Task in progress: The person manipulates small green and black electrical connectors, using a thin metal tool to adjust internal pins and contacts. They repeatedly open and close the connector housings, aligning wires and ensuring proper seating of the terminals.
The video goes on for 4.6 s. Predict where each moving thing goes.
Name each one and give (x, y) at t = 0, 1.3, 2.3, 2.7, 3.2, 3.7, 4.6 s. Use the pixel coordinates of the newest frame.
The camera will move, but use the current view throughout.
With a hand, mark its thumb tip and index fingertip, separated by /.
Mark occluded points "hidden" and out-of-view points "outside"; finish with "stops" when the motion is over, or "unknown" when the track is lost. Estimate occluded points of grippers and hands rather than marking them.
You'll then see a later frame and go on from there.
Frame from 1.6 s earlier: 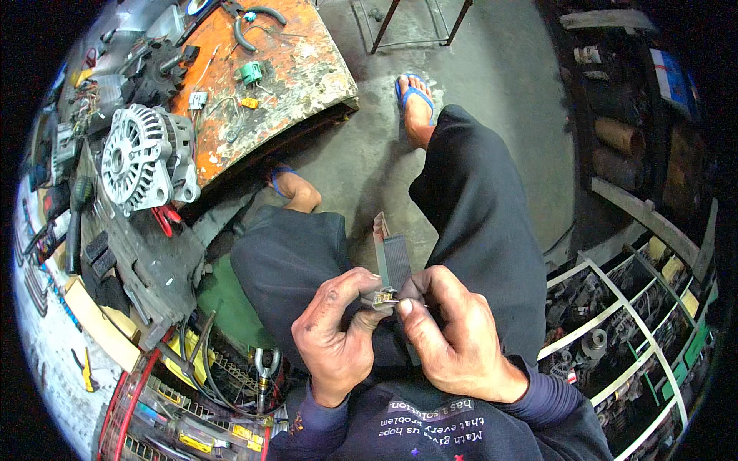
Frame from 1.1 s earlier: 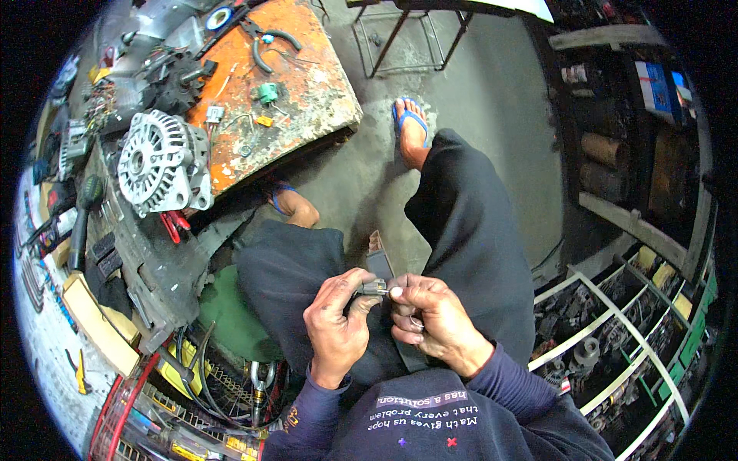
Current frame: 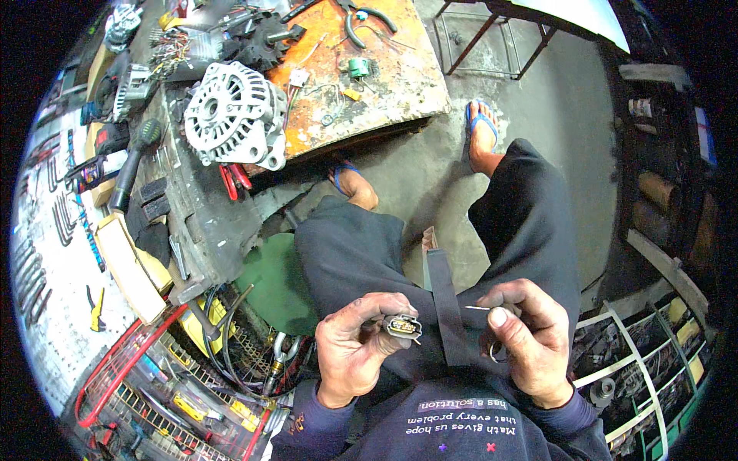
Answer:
dark gray wired connector: (402, 327) (426, 342) (433, 346) stops
thin metal pin tool: (481, 308) (450, 346) (449, 352) (446, 351) (447, 348) (447, 348) hidden
left hand: (413, 342)/(402, 308) (432, 357)/(422, 325) (439, 358)/(429, 324) (440, 356)/(429, 326) (443, 358)/(426, 328) (443, 358)/(425, 327) (440, 353)/(430, 321)
right hand: (495, 313)/(483, 309) (455, 356)/(459, 337) (451, 364)/(458, 345) (450, 362)/(455, 345) (451, 362)/(454, 344) (450, 364)/(452, 344) (454, 361)/(455, 337)

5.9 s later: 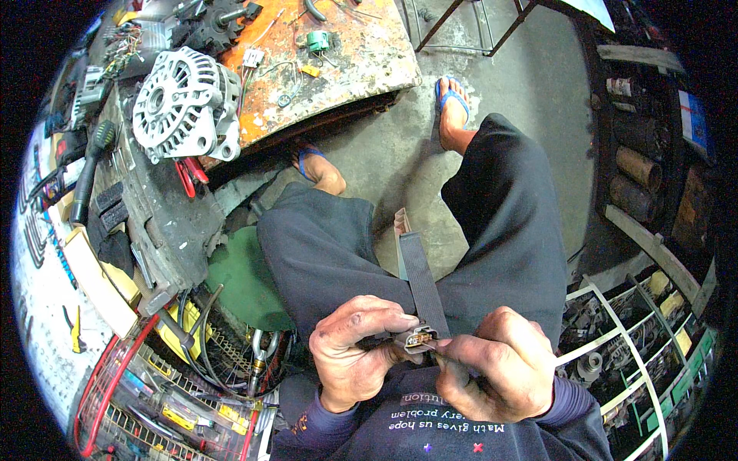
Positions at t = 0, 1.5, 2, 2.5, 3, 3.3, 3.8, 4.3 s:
dark gray wired connector: (419, 339) (428, 336) (435, 338) (437, 334) (449, 322) (462, 295) (427, 275) (307, 231)
thin metal pin tool: (436, 345) hidden hidden hidden hidden (497, 294) hidden hidden
left hand: (422, 344)/(407, 318) (419, 336)/(416, 313) (423, 331)/(421, 316) (416, 324)/(417, 303) (430, 311)/(413, 295) (413, 310)/(389, 259) (401, 283)/(401, 263) (288, 220)/(294, 215)
right hand: (445, 362)/(446, 341) (431, 358)/(430, 313) (439, 357)/(440, 320) (441, 352)/(444, 320) (448, 340)/(455, 309) (465, 308)/(473, 276) (437, 289)/(430, 265) (375, 77)/(372, 57)

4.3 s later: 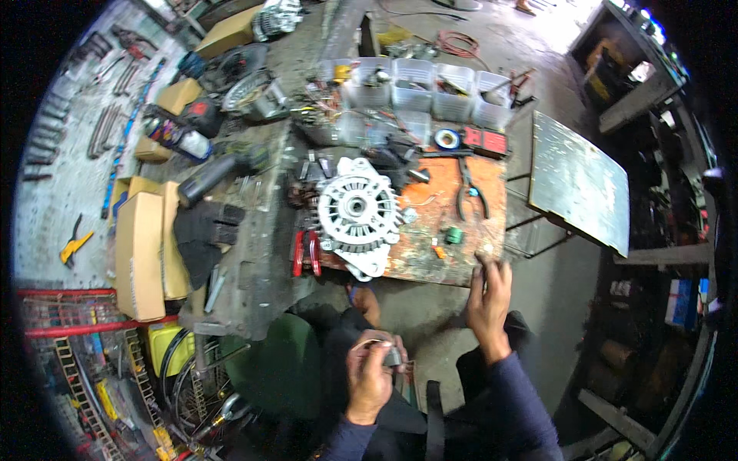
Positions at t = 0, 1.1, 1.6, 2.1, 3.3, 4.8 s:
dark gray wired connector: (391, 356) (401, 362) (406, 369) (416, 375) (407, 377) (413, 322)
needle-nose pliers: (468, 188) (524, 211) (451, 391) (452, 395) (490, 378) (479, 204)
short wire with metal terminal: hidden hidden (423, 359) (428, 368) (467, 342) hidden
left hand: (381, 343)/(385, 342) (411, 372)/(399, 348) (420, 374)/(408, 354) (430, 380)/(418, 358) (423, 383)/(411, 362) (420, 323)/(420, 313)
right hand: (470, 275)/(474, 260) (541, 232)/(517, 215) (449, 417)/(463, 405) (446, 420)/(462, 410) (474, 398)/(474, 399) (453, 264)/(455, 255)

